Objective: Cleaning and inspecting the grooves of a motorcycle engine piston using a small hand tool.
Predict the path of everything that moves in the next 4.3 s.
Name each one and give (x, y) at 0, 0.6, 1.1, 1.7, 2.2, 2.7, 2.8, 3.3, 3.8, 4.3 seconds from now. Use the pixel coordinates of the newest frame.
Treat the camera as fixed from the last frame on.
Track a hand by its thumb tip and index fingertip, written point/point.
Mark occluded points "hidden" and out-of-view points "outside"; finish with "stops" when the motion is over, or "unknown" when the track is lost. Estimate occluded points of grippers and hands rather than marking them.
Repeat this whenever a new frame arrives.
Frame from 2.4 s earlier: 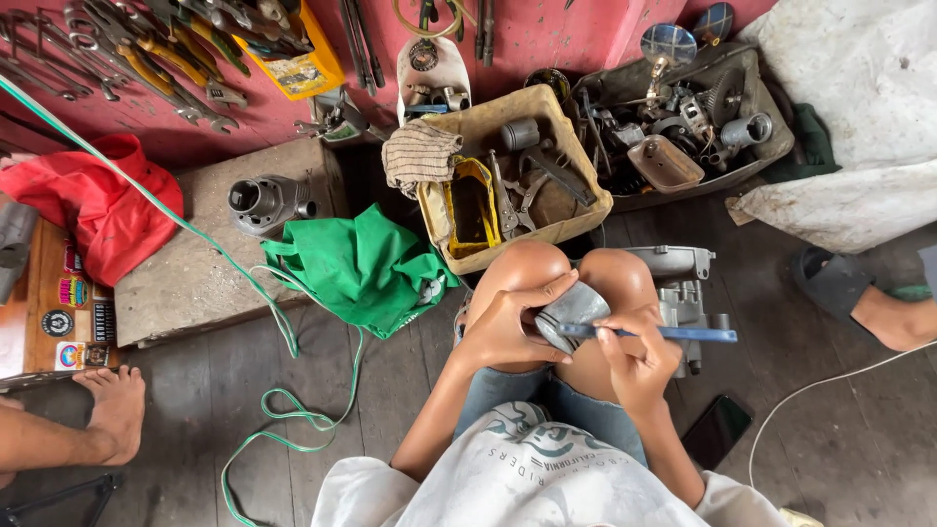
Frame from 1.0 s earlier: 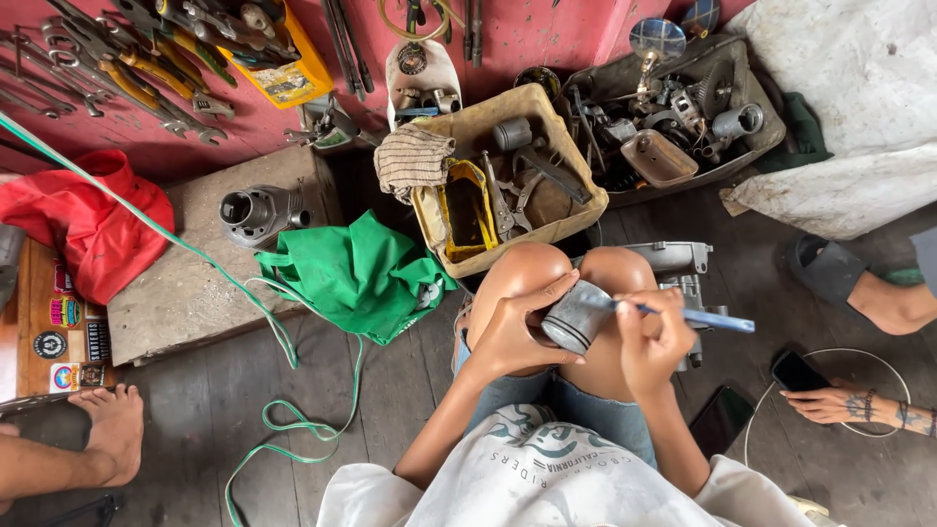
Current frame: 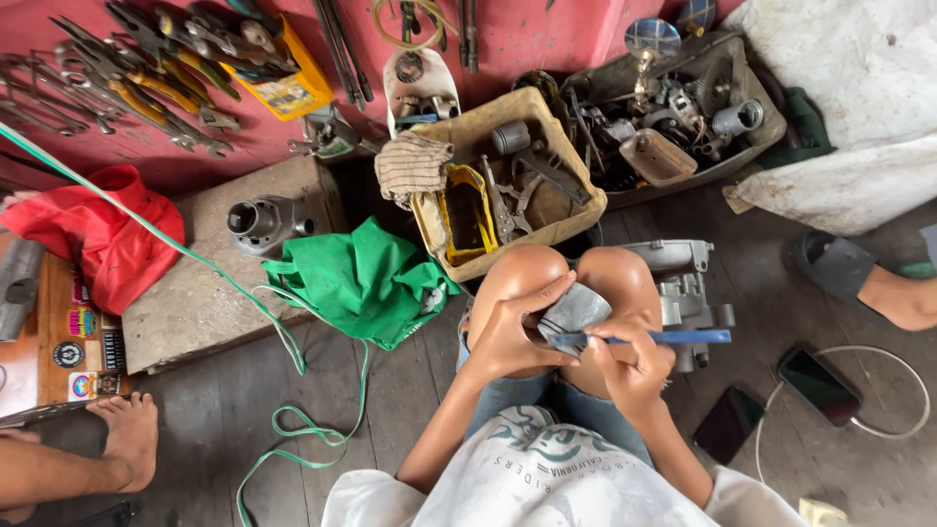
blue toothbrush: (644, 338) (679, 319) (669, 328) (658, 335) (670, 316) (670, 321) (651, 335) (665, 322) (675, 314) (661, 325)
right hand: (586, 327)/(592, 333) (624, 298)/(626, 306) (615, 313)/(616, 318) (593, 321)/(596, 324) (621, 298)/(624, 305) (616, 305)/(615, 312) (593, 319)/(596, 326) (616, 309)/(617, 315) (624, 293)/(625, 303) (604, 311)/(607, 315)

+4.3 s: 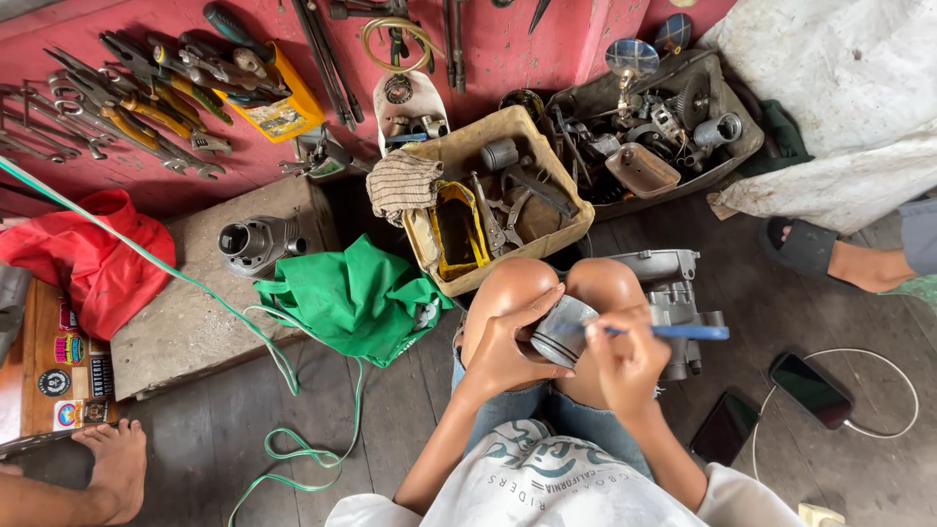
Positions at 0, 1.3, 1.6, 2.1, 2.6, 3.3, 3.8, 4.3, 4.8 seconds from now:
grey metal piston: (565, 329) (558, 302) (555, 301) (548, 306) (551, 306) (554, 307) stops
blue toothbrush: (644, 331) (648, 293) (641, 271) (623, 281) (616, 315) (627, 323) (632, 315) (656, 291) (651, 297)
left hand: (578, 378)/(568, 291) (571, 348)/(556, 265) (570, 349)/(553, 267) (574, 347)/(555, 270) (565, 338)/(551, 269) (568, 345)/(556, 269) (569, 352)/(554, 271) stops
right hand: (589, 320)/(591, 323) (579, 288)/(596, 283) (579, 267)/(596, 265) (555, 285)/(573, 281) (544, 323)/(561, 315) (554, 319)/(573, 315) (563, 313)/(577, 310) (591, 286)/(608, 286) (584, 291)/(590, 293)

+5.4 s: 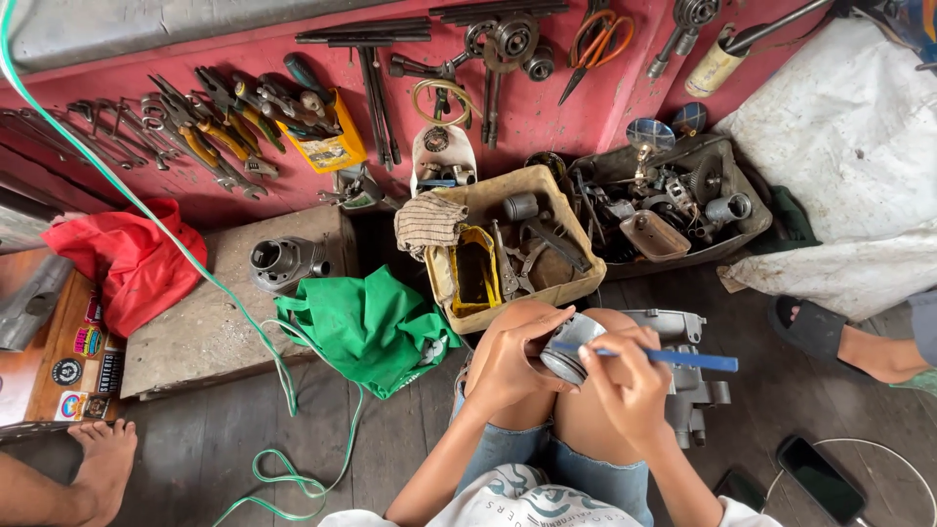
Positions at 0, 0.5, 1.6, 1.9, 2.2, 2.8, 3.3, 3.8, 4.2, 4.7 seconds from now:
blue toothbrush: (649, 356) (664, 339) (661, 340) (654, 344) (642, 357) (660, 355) (643, 365) (668, 344) (668, 343) (665, 354)
right hand: (584, 351)/(592, 348) (604, 327)/(609, 333) (602, 323)/(610, 328) (591, 330)/(599, 334) (575, 343)/(586, 348) (596, 334)/(605, 343) (582, 366)/(591, 364) (612, 337)/(621, 338) (609, 327)/(615, 334) (603, 343)/(612, 342)

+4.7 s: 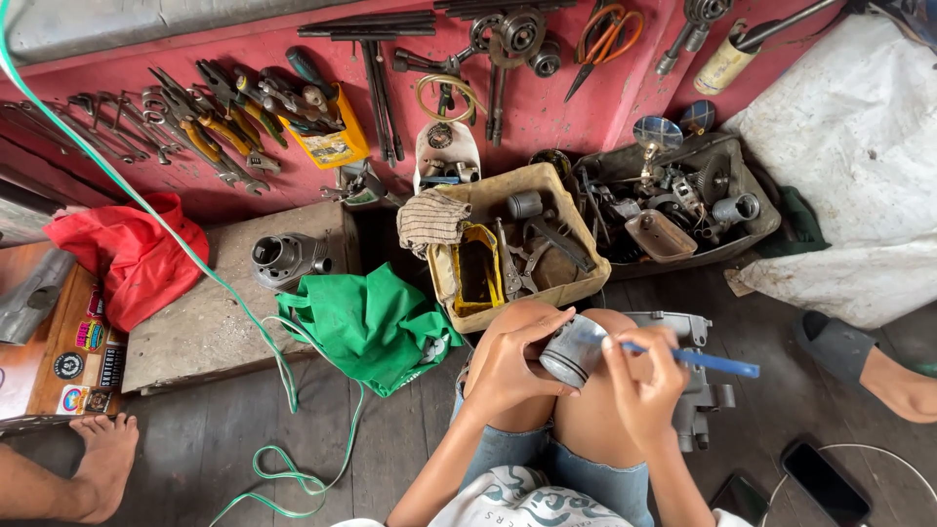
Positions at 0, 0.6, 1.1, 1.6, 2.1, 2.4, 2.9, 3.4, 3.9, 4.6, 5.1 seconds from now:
blue toothbrush: (669, 353) (667, 347) (664, 348) (654, 347) (671, 339) (665, 343) (655, 349) (636, 355) (664, 341) (659, 341) (632, 358)
right hand: (607, 342)/(615, 341) (604, 328)/(610, 334) (601, 334)/(608, 338) (595, 334)/(602, 339) (612, 324)/(618, 330) (603, 329)/(610, 334) (594, 334)/(599, 340) (576, 345)/(582, 350) (607, 324)/(613, 330) (604, 327)/(611, 334) (576, 350)/(580, 354)

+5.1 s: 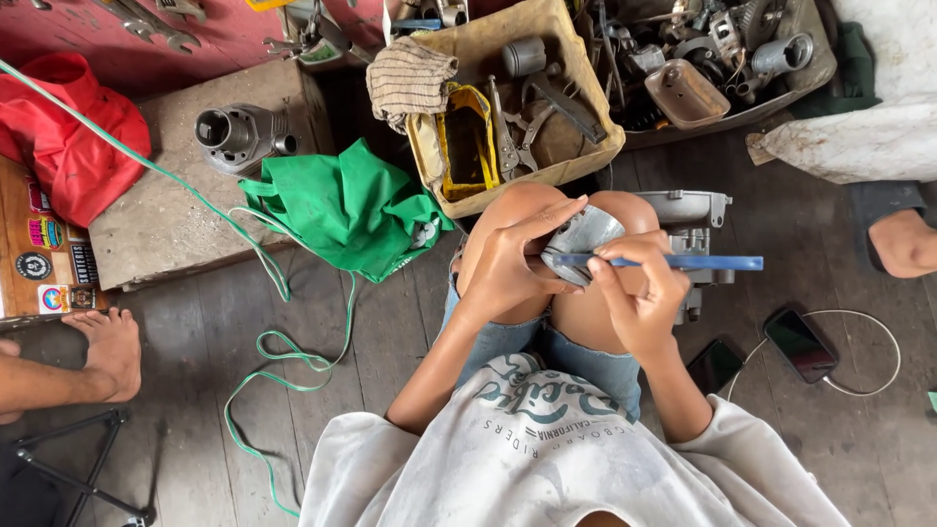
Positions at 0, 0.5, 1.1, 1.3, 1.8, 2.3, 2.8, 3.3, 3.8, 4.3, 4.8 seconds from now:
blue toothbrush: (659, 261) (686, 240) (657, 241) (627, 232) (626, 229) (622, 237) stops
thin yellow-handled tool: hidden hidden hidden hidden hidden hidden (459, 180) (465, 176) (470, 168) (470, 156) (468, 141)
left hand: (587, 292)/(585, 203) (587, 293)/(581, 204) (592, 295)/(582, 205) (577, 292)/(572, 226) (446, 193)/(456, 172) (498, 195)/(492, 195) (442, 196)/(445, 167) (460, 205)/(460, 182) (463, 189)/(465, 171) (464, 182)/(465, 174) (461, 167)/(466, 162)
right hand: (591, 250)/(596, 255) (624, 222)/(631, 229) (568, 282)/(617, 220) (544, 276)/(610, 210) (535, 269)/(608, 210) (543, 276)/(606, 219) stops

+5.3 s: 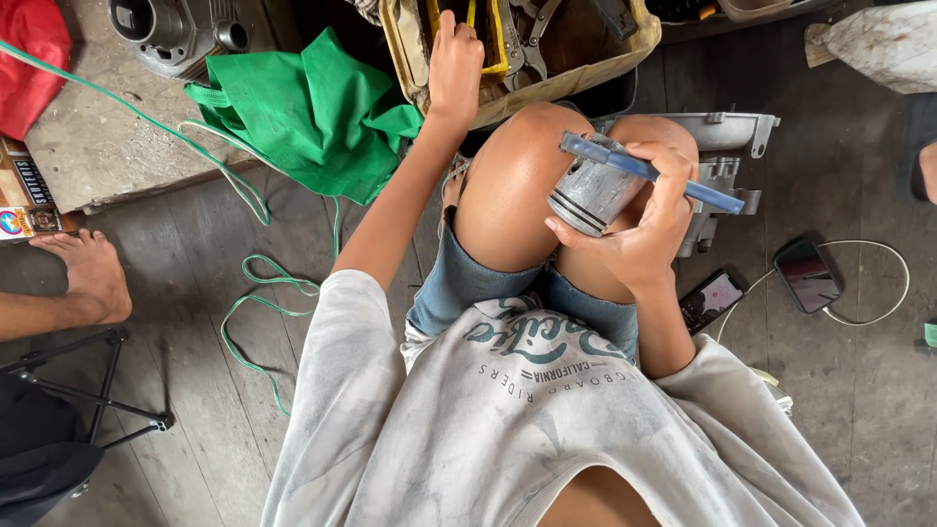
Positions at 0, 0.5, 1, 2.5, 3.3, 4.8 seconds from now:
thin yellow-handled tool: (471, 13) (460, 49) (461, 50) (464, 46) (464, 34) (454, 61)
left hand: (462, 55)/(470, 54) (453, 93)/(460, 80) (460, 87)/(465, 68) (455, 86)/(462, 62) (454, 73)/(462, 56) (444, 95)/(448, 70)

